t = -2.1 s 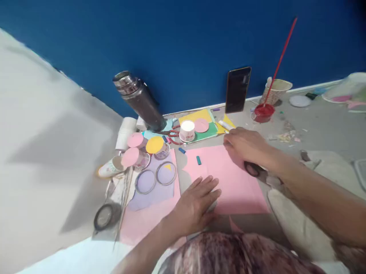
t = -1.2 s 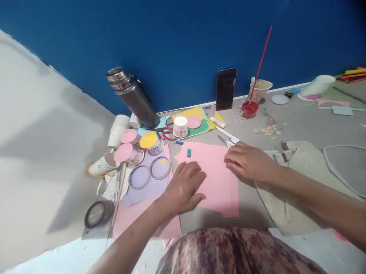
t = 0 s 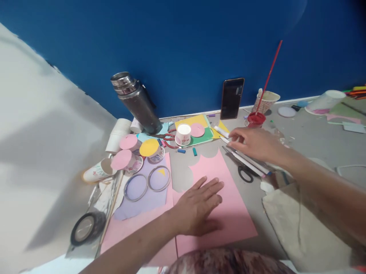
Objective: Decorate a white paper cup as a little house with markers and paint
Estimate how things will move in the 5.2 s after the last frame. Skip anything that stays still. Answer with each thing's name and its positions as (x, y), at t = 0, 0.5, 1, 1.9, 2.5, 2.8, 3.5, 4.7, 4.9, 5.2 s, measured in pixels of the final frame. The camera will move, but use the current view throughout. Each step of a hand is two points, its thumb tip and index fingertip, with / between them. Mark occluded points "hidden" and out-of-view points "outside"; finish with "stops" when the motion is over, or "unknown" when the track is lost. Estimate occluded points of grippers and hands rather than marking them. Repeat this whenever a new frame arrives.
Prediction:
pink paper sheet with scalloped cut edge: (217, 204) (217, 201) (215, 198) (215, 198) (221, 197) (217, 197) (217, 194) (212, 194) (212, 194) (214, 191)
metal bangle ring: (159, 179) (159, 179) (160, 179) (211, 175) (208, 174) (207, 173) (206, 172) (203, 171) stops
left hand: (223, 230)/(222, 206) (222, 224)/(222, 204) (168, 186)/(166, 168) (208, 185)/(213, 155) (207, 193)/(208, 202) (206, 192)/(208, 201) (205, 192)/(207, 199) (201, 187)/(207, 187) (200, 187)/(207, 187) (198, 185)/(207, 188)
right hand: (230, 142)/(230, 140) (240, 126)/(241, 129) (242, 131)/(243, 135) (237, 136)/(238, 138) (219, 167)/(221, 170) (214, 178)/(217, 180) (212, 178)/(213, 182) (211, 177)/(210, 179) (212, 169)/(210, 170) (216, 154)/(217, 158)

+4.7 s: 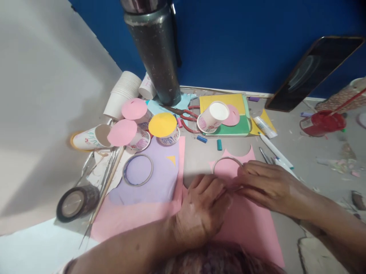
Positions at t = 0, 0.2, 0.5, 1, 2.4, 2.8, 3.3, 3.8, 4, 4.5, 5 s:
white marker with blue end: (283, 165) (283, 165) (283, 165) (283, 165) hidden (263, 136) (218, 149) (218, 147) (223, 144) (237, 137) (245, 137)
left hand: (226, 198)/(233, 199) (226, 198)/(235, 200) (222, 192)/(233, 199) (219, 192)/(233, 198) (220, 197)/(232, 193) (229, 206)/(232, 193) (230, 207)/(231, 193) (230, 207)/(232, 192) (229, 206)/(231, 192) (229, 204)/(230, 193) (227, 201)/(229, 193)
right hand: (240, 186)/(236, 187) (247, 178)/(242, 178) (262, 160)/(258, 166) (311, 141)/(304, 149) unknown

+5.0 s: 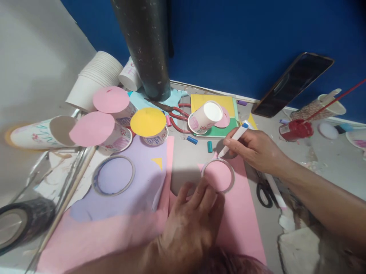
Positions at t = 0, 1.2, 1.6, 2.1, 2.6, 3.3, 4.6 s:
metal bangle ring: (218, 176) (225, 181) (225, 183) (222, 179) (220, 180) (209, 185) (159, 173)
white marker with blue end: (233, 140) (261, 229) (251, 242) (300, 230) (243, 184) (187, 181) (285, 150)
left hand: (217, 209)/(218, 199) (207, 206)/(228, 184) (205, 205)/(230, 184) (207, 205)/(219, 196) (202, 216)/(214, 192) (201, 215)/(208, 196) (158, 192)/(160, 187)
right hand: (224, 140)/(230, 154) (244, 217)/(242, 219) (236, 227)/(227, 222) (269, 212)/(263, 217) (227, 181)/(227, 187) (189, 184)/(194, 181) (280, 165)/(275, 155)

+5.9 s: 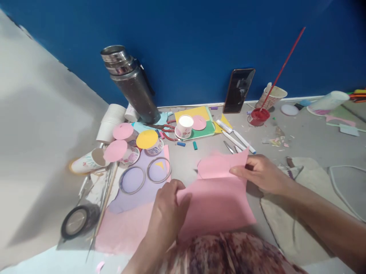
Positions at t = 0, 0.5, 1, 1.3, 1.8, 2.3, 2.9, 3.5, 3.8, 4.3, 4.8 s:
pink paper sheet with scalloped cut edge: (216, 198) (173, 186) (170, 176) (167, 173) (162, 177) (162, 168) (165, 167) (167, 167) (167, 166) (164, 165) (161, 164)
black-handled scissors: (230, 148) (230, 148) (230, 148) (240, 163) (238, 164) (237, 163) (227, 168) (227, 167) (227, 169) (227, 170) (227, 173)
right hand: (229, 169)/(237, 176) (218, 172)/(215, 178) (214, 194)/(220, 196) (249, 174)/(248, 172) (247, 172)/(249, 174) (236, 178)/(232, 179) (240, 183)/(234, 189) (237, 182)/(234, 189) (237, 182)/(235, 189) (236, 186)/(236, 191) (234, 191)/(236, 193)

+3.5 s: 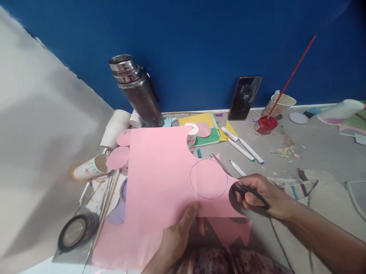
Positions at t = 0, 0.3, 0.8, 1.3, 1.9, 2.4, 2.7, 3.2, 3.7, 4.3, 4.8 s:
pink paper sheet with scalloped cut edge: (170, 177) (170, 176) (167, 174) (164, 174) (166, 175) (165, 172) (164, 170) (164, 169) (169, 166) (176, 167) (176, 166)
black-handled scissors: (236, 183) (236, 184) (236, 186) (236, 190) (237, 190) (236, 191) (236, 192) (237, 196) (238, 196) (240, 203) (240, 203)
left hand: (196, 199)/(198, 236) (193, 199)/(195, 237) (189, 199)/(187, 237) (185, 200)/(182, 239) (187, 201)/(183, 240) unknown
right hand: (246, 199)/(241, 203) (246, 199)/(243, 204) (246, 203)/(244, 206) (243, 209)/(244, 208) (246, 209)/(243, 209) (245, 209)/(245, 209) (246, 211)/(245, 211) (248, 216)/(247, 216) (250, 217)/(246, 217) (252, 223)/(249, 220) (253, 223)/(248, 221)

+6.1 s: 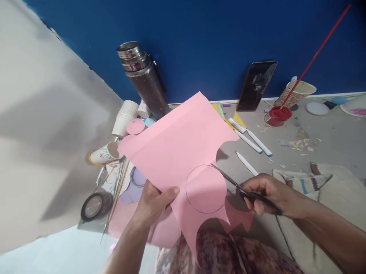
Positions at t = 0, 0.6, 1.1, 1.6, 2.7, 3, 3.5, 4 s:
pink paper sheet with scalloped cut edge: (183, 155) (183, 155) (185, 157) (188, 158) (195, 160) (199, 163) (203, 164) (209, 165)
black-handled scissors: (242, 189) (241, 190) (241, 192) (241, 195) (240, 196) (241, 199) (244, 201) (245, 201)
left hand: (180, 186)/(174, 187) (178, 187)/(175, 178) (176, 188)/(168, 197) (175, 190)/(172, 185) (178, 186)/(172, 184) (180, 188)/(176, 182) (180, 189)/(178, 178) (182, 189)/(180, 178)
right hand: (254, 211)/(252, 210) (250, 211)/(251, 212) (247, 216)/(253, 215) (241, 214)/(251, 219) (244, 217)/(256, 220) (242, 220)/(255, 224) (246, 223)/(256, 224) (248, 224)/(258, 224)

